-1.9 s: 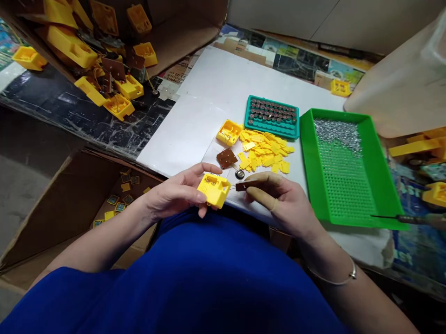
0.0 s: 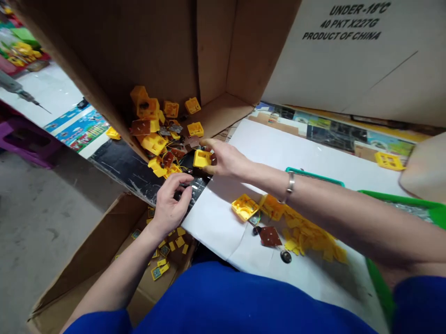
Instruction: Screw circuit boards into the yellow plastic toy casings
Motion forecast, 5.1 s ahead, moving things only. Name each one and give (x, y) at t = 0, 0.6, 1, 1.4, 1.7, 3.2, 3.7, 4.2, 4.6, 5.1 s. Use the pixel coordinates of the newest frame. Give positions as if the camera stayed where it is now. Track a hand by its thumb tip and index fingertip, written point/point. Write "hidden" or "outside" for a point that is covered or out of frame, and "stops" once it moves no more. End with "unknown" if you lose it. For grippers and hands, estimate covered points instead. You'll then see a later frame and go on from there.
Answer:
yellow plastic casing: (203, 160) (228, 179) (230, 181) (236, 184) (233, 182) hidden hidden hidden hidden hidden
yellow plastic casing: (192, 106) (192, 106) (192, 106) (192, 106) (192, 106) hidden hidden (213, 105) (265, 162) (275, 195)
left hand: (190, 188)/(193, 182) (229, 191)/(222, 174) (230, 194)/(227, 177) (235, 199)/(224, 185) (235, 200)/(226, 184) unknown
right hand: (204, 168)/(198, 146) (229, 194)/(221, 159) (234, 199)/(223, 165) (240, 190)/(224, 164) (236, 184)/(225, 161) unknown

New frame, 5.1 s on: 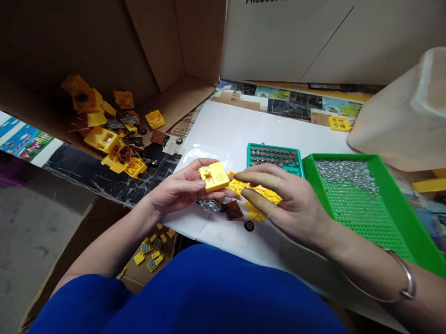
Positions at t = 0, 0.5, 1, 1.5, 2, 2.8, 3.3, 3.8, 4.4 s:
yellow plastic casing: (214, 176) (222, 189) (225, 189) (226, 191) (235, 206) hidden hidden hidden hidden
yellow plastic casing: (155, 119) (155, 119) (155, 119) (155, 119) (155, 119) (159, 117) (161, 116) (219, 152) (229, 200)
left hand: (211, 185)/(220, 165) (223, 206)/(228, 156) (221, 200)/(223, 156) (221, 202)/(230, 158) (226, 215)/(235, 166) (184, 117)/(180, 95) (176, 118)/(180, 104) (219, 170)/(210, 134) (225, 223)/(235, 182)
right hand: (242, 190)/(230, 179) (230, 204)/(220, 170) (228, 207)/(233, 160) (227, 212)/(232, 165) (235, 225)/(241, 176) unknown

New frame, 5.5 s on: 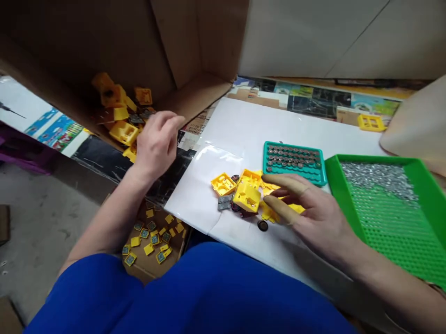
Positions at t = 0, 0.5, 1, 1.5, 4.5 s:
yellow plastic casing: (247, 196) (239, 205) (244, 206) stops
yellow plastic casing: hidden hidden (186, 97) (227, 163) hidden
left hand: (179, 138)/(188, 124) (141, 110)/(135, 92) (190, 90)/(192, 83) (229, 168)/(229, 135) (168, 62)/(164, 51)
right hand: (265, 196)/(260, 181) (246, 204)/(237, 199) (246, 185)/(236, 180) (228, 179)/(230, 154) (360, 260)/(345, 253)

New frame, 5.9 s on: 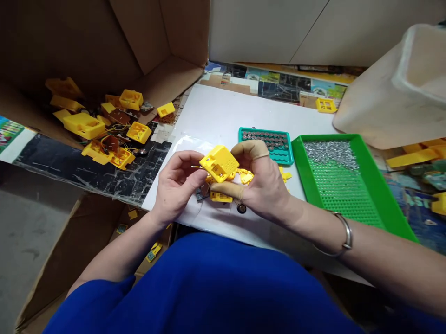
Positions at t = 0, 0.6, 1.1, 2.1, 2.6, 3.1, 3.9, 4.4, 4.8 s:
yellow plastic casing: (220, 163) (221, 172) (224, 176) hidden hidden hidden hidden hidden hidden
yellow plastic casing: (131, 98) (131, 98) (131, 98) (131, 98) (133, 96) (178, 147) (210, 167) (237, 171) (237, 171)
yellow plastic casing: (166, 109) (166, 109) (166, 109) (166, 109) (166, 109) (166, 109) (166, 109) (169, 124) (193, 121)
left hand: (205, 173)/(203, 161) (215, 174)/(212, 164) (208, 170)/(210, 157) (105, 91)/(100, 82) (138, 110)/(135, 89) (182, 167)/(168, 137) (215, 181)/(215, 154) (170, 131)/(179, 112) (189, 121)/(197, 106)
right hand: (208, 188)/(230, 156) (223, 189)/(239, 173) (227, 191)/(234, 159) unknown

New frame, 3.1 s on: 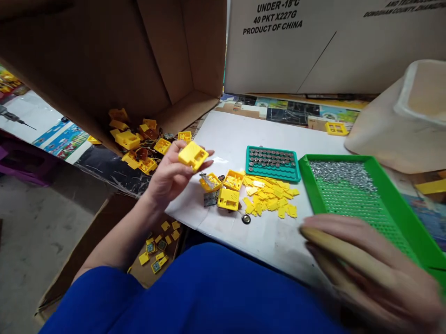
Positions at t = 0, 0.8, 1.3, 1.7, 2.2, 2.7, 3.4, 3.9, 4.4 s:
yellow plastic casing: (193, 156) (218, 175) (241, 180) (241, 180) hidden hidden hidden hidden hidden
yellow plastic casing: (185, 136) (185, 136) (188, 139) (205, 137) (232, 173) (239, 190) (240, 185) stops
yellow plastic casing: (162, 146) (162, 146) (162, 146) (162, 146) (162, 146) (162, 146) (162, 146) (181, 145) (221, 170)
left hand: (195, 171)/(187, 148) (220, 184)/(222, 163) (189, 145)/(197, 130) (202, 137)/(210, 127) (226, 162)/(240, 158) (245, 169)/(255, 165) (169, 133)/(168, 129) (184, 140)/(187, 132) (218, 159)/(225, 142)

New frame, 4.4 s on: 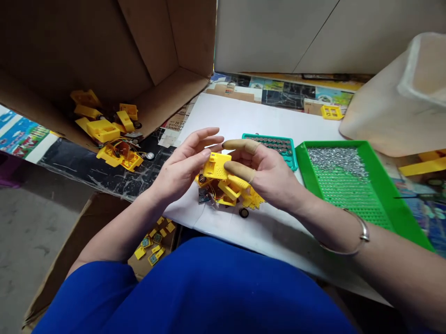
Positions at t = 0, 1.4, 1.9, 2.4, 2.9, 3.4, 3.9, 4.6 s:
yellow plastic casing: (103, 130) (121, 134) (130, 125) (147, 110) (198, 166) (212, 166) (206, 148) (206, 148)
yellow plastic casing: hidden hidden hidden (152, 162) (152, 162) (157, 159) (160, 158) (194, 171)
left hand: (212, 153)/(219, 132) (137, 183)/(136, 171) unknown

